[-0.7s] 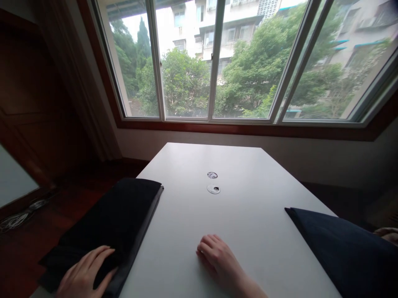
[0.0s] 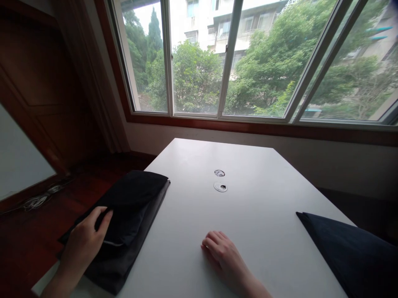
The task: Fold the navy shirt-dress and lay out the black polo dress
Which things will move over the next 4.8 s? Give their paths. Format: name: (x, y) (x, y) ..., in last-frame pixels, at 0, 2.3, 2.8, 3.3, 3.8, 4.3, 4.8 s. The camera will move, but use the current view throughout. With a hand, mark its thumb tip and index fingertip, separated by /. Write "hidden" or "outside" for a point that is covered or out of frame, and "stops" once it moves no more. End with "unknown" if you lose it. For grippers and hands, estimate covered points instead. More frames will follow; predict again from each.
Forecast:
black polo dress: (121, 217) (144, 212) (225, 191) (223, 189) (221, 189) (235, 214) (228, 253)
left hand: (110, 212)/(108, 212) (209, 155)/(195, 156) (247, 132)/(245, 128) (207, 194)/(208, 184) (226, 187)/(226, 184) (244, 273)/(258, 273) outside
right hand: (206, 245)/(206, 254) (207, 244)/(206, 246) (211, 243)/(208, 245) (212, 244)/(208, 246) (209, 248)/(207, 248) (346, 235)/(331, 233) (246, 256)/(244, 233)

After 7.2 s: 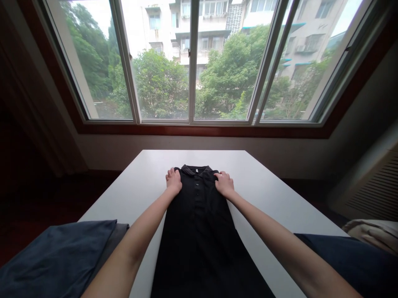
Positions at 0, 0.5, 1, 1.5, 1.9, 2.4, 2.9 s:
black polo dress: (202, 238) (201, 243) (204, 244) (205, 250) (205, 249) (204, 246) (206, 277)
left hand: (178, 179)/(180, 174) (180, 186)/(182, 176) (159, 187)/(156, 188) (173, 196)/(176, 188) (133, 183)/(134, 176) (133, 192)/(135, 191) (138, 208)/(138, 202)
right hand: (216, 181)/(214, 176) (208, 186)/(203, 180) (244, 189)/(238, 185) (221, 195)/(217, 183) (261, 191)/(255, 191) unknown

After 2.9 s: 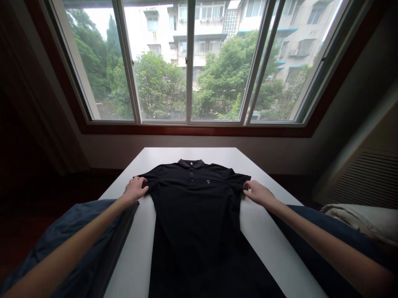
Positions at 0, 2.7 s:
black polo dress: (198, 228) (206, 284)
left hand: (147, 189)/(146, 185) outside
right hand: (246, 193)/(245, 192) outside/(305, 297)

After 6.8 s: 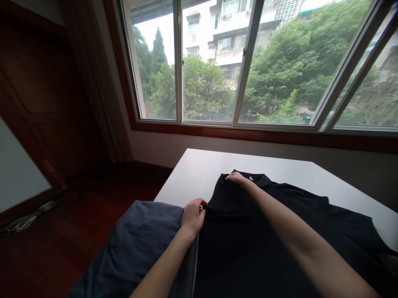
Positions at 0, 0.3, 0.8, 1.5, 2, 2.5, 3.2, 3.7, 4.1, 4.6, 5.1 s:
black polo dress: (271, 244) (270, 243) (269, 245) (271, 248) (283, 274) (287, 287) (288, 291) (288, 290) (290, 291) (275, 285) outside
left hand: (203, 211)/(208, 207) (202, 208)/(205, 209) (198, 206)/(201, 207) (206, 209)/(210, 204) (212, 216)/(217, 212) (213, 219)/(215, 213) stops
right hand: (225, 178)/(227, 180) (217, 172)/(217, 172) (213, 174)/(213, 173) (214, 174)/(211, 174) (282, 187)/(279, 185) (368, 235)/(380, 237) (330, 239)/(317, 228) (383, 261)/(364, 248) (396, 264)/(380, 255) (306, 222)/(305, 215) (310, 219)/(300, 214)

